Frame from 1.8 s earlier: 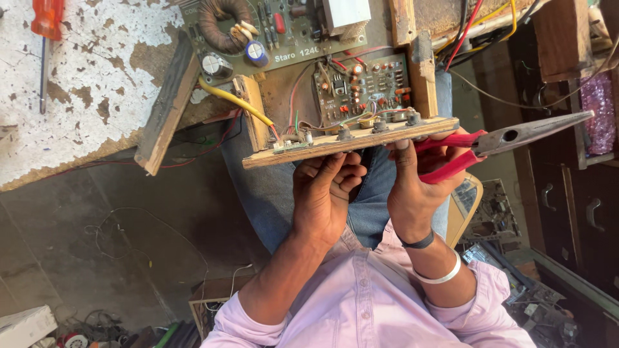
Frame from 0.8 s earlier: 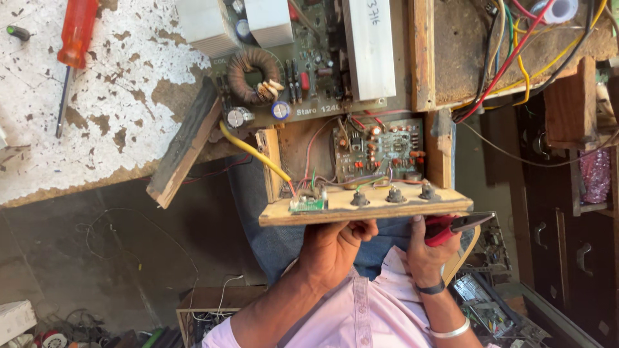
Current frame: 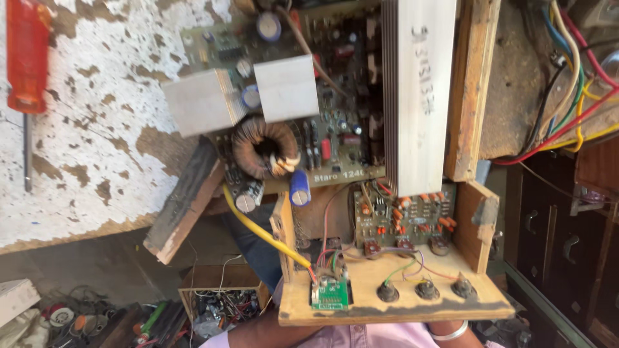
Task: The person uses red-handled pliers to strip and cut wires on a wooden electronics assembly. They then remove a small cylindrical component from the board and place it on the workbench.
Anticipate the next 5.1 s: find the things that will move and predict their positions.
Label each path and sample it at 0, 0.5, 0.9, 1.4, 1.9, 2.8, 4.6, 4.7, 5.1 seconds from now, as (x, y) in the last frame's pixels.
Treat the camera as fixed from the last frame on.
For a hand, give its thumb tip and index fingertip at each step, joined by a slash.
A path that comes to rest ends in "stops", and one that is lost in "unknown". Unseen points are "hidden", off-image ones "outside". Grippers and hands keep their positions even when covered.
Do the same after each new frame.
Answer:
red-handled long-nose pliers: (492, 245) (502, 219) (486, 229) (499, 228) hidden hidden (455, 310) (492, 323) (452, 320)
left hand: (327, 265)/(343, 254) (339, 270)/(355, 256) (339, 291)/(351, 263) (351, 280)/(357, 268) (340, 274)/(364, 258) (380, 296)/(399, 286) unknown
right hand: (408, 264)/(424, 249) (399, 251)/(412, 235) (392, 240)/(404, 225) (394, 243)/(405, 229) (406, 230)/(417, 215) (393, 254)/(399, 239) (420, 297)/(458, 266) (439, 302)/(502, 289) (421, 305)/(498, 311)

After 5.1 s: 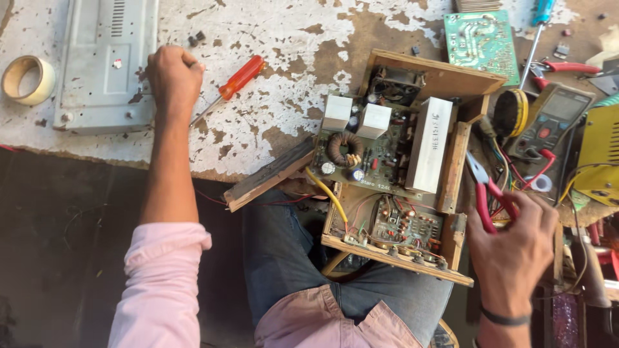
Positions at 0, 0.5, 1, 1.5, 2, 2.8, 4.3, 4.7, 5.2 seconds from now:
red-handled long-nose pliers: (486, 189) (480, 167) stops
wooden amplifier box with circuit boards: (399, 164) (399, 164) (399, 164) (399, 164) (399, 164) (403, 175) (407, 173) (410, 169) (404, 174)
left hand: (199, 60)/(192, 59) (384, 305)/(376, 294) (403, 280)/(400, 257) (389, 254)/(384, 245) (404, 237)/(404, 229) (421, 235)/(419, 221) (422, 233)/(418, 224) (421, 231)/(416, 220) (420, 229)/(416, 217)
right hand: (468, 205)/(506, 195) (455, 311)/(465, 308) (407, 277)/(420, 269) (436, 260)/(448, 259) (431, 260)/(430, 253) (429, 255)/(466, 244) (424, 250)/(463, 188) (454, 250)/(487, 237) (440, 252)/(426, 251)

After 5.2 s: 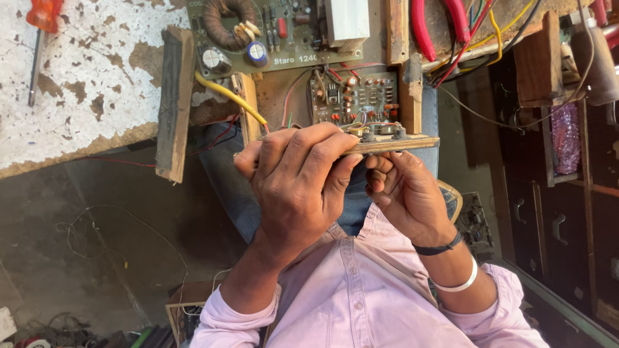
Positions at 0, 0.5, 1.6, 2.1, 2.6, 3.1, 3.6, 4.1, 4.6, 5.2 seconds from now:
small black cylindrical knob: hidden hidden hidden (403, 212) (404, 224) (373, 157) (370, 166) (376, 189) (364, 175) (376, 177)
left hand: (360, 154)/(349, 137) (358, 152)/(347, 135) (359, 148)/(351, 133) (360, 202)/(352, 193) (404, 238)/(389, 199) (367, 173)/(359, 145) (374, 176)/(365, 158) (380, 196)/(368, 176) (367, 187)/(360, 167) (376, 188)/(372, 168)
right hand: (400, 148)/(382, 154) (399, 150)/(382, 155) (400, 153)/(383, 155) (399, 214)/(392, 193) (400, 228)/(396, 205) (370, 164)/(377, 149) (364, 176)/(372, 159) (366, 186)/(374, 173) (429, 136)/(434, 128) (517, 160)/(530, 156)

